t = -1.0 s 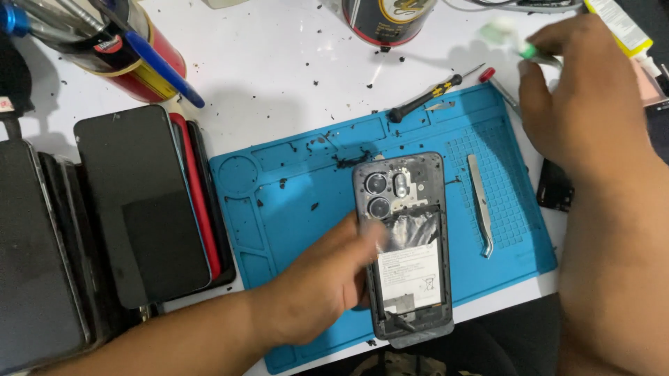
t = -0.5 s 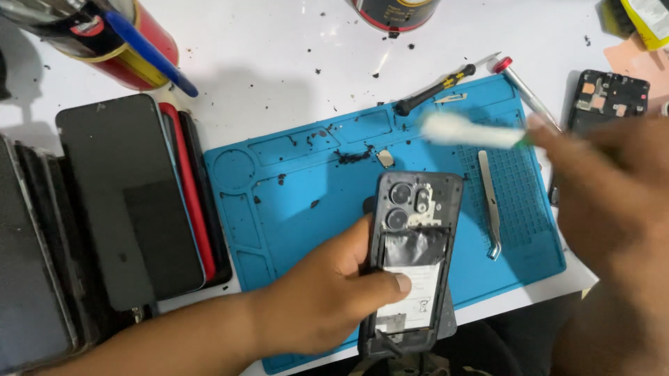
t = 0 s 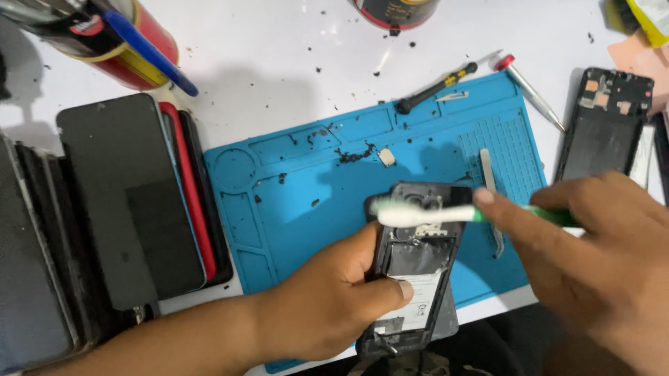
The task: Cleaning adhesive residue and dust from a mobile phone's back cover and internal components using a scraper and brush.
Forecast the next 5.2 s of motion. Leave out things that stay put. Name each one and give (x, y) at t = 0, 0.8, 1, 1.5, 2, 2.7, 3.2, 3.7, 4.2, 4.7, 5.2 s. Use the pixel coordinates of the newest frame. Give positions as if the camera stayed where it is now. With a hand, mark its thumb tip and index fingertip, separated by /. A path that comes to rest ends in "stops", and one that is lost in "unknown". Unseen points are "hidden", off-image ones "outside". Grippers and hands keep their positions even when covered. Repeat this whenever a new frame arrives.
black phone with exposed battery and camera lenses: (415, 269) (423, 272) (421, 267) (422, 273) (422, 287) (418, 290) (414, 292) (420, 285) (418, 278) (407, 262) (404, 257)
green and white toothbrush: (479, 214) (513, 223) (619, 229) (492, 190) stops
curved metal tweezers: (491, 201) (491, 201) (491, 201) (491, 201) (597, 195) (559, 287) (538, 296) (616, 210) (590, 232) (534, 292) (535, 336)
left hand: (407, 286)/(430, 241) (412, 290)/(436, 241) (411, 284)/(432, 234) (413, 295)/(432, 245) (422, 277)/(434, 264) (429, 276)/(445, 266) (432, 281)/(445, 268) (424, 271)/(438, 253) (420, 261)/(431, 219) (406, 243)/(415, 206) (405, 239)/(409, 196)
right hand: (525, 201)/(496, 199) (550, 231)/(519, 202) (561, 220)/(542, 188) (516, 202)/(548, 190) (563, 237)/(589, 220) (479, 266)/(492, 262) (466, 268)/(488, 260) (566, 203)/(543, 206) (540, 240)/(586, 229) (487, 276)/(494, 268) (494, 306)/(509, 297)

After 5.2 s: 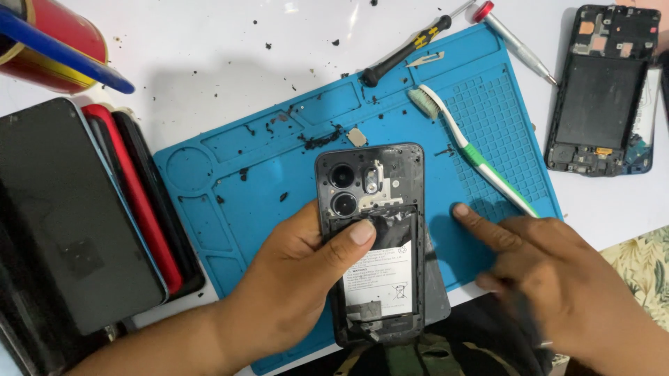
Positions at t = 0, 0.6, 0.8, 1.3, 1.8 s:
black phone with exposed battery and camera lenses: (372, 245) (363, 238) (354, 240) stops
curved metal tweezers: (525, 313) (555, 285) (499, 274) (481, 277) (468, 275)
left hand: (366, 228)/(378, 174) (371, 233)/(387, 186) (368, 227)/(392, 179) stops
right hand: (484, 280)/(499, 270) (500, 266)/(510, 254) (449, 250)/(463, 251) (436, 257)/(450, 251) (428, 263)/(433, 251)

